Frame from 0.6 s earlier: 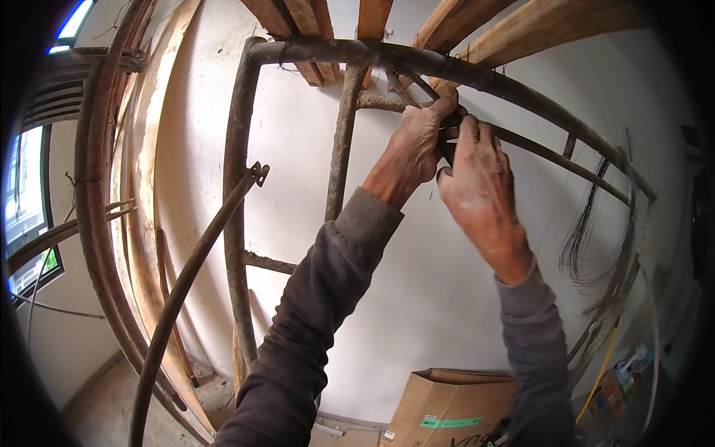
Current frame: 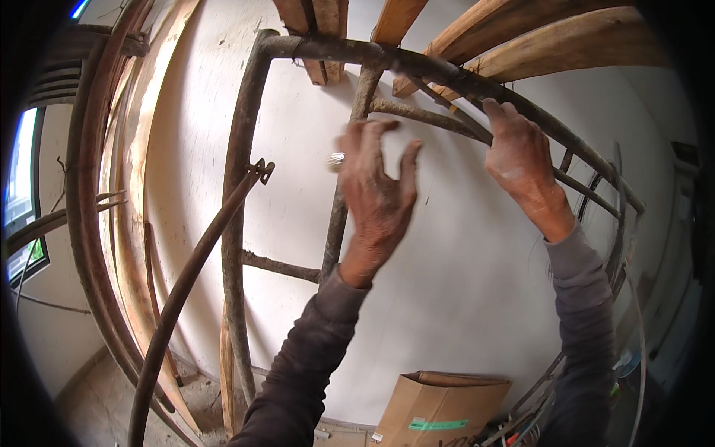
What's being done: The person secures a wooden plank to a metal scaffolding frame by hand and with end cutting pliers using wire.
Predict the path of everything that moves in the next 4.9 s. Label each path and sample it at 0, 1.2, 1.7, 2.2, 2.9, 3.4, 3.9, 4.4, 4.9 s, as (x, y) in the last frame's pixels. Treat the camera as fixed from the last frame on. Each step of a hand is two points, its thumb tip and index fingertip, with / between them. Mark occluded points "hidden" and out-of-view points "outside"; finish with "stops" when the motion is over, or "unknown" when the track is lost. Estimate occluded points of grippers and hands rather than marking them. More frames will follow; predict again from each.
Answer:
end cutting pliers: (457, 110) (468, 92) (471, 94) (466, 102) (462, 110) (465, 113) (462, 126) (475, 124) (494, 99)
left hand: (416, 145)/(392, 121) (362, 173)/(352, 177) (360, 174)/(352, 177) (362, 173)/(355, 176) (367, 170)/(355, 177) (365, 172)/(353, 177) (422, 131)/(454, 97) (484, 111)/(480, 96) (476, 101)/(484, 87)
right hand: (498, 131)/(494, 111) (515, 122)/(496, 91) (515, 123)/(497, 90) (503, 152)/(488, 140) (507, 153)/(469, 145) (503, 150)/(466, 143) (485, 148)/(447, 151) (493, 128)/(486, 149) (517, 108)/(514, 104)

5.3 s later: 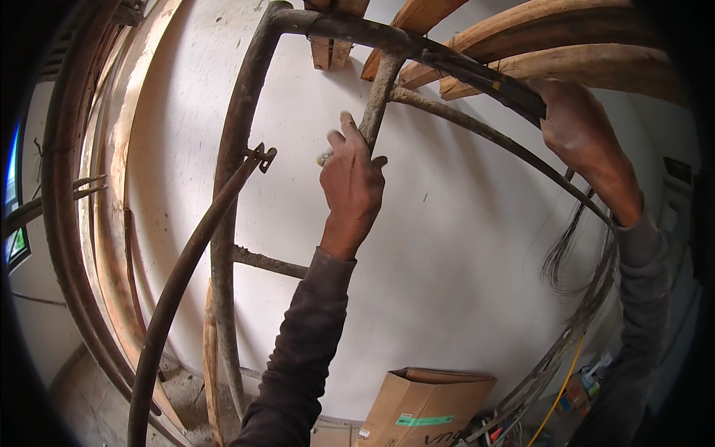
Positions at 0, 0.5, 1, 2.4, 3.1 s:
end cutting pliers: (494, 85) (500, 87) (494, 91) (439, 123) (423, 163)
left hand: (376, 163)/(349, 126) (363, 158)/(358, 148) (366, 160)/(360, 145) (364, 160)/(359, 149) (370, 161)/(362, 153)
right hand: (552, 110)/(541, 95) (550, 105)/(536, 86) (541, 136)/(525, 118) (457, 173)/(411, 140) (460, 202)/(408, 163)

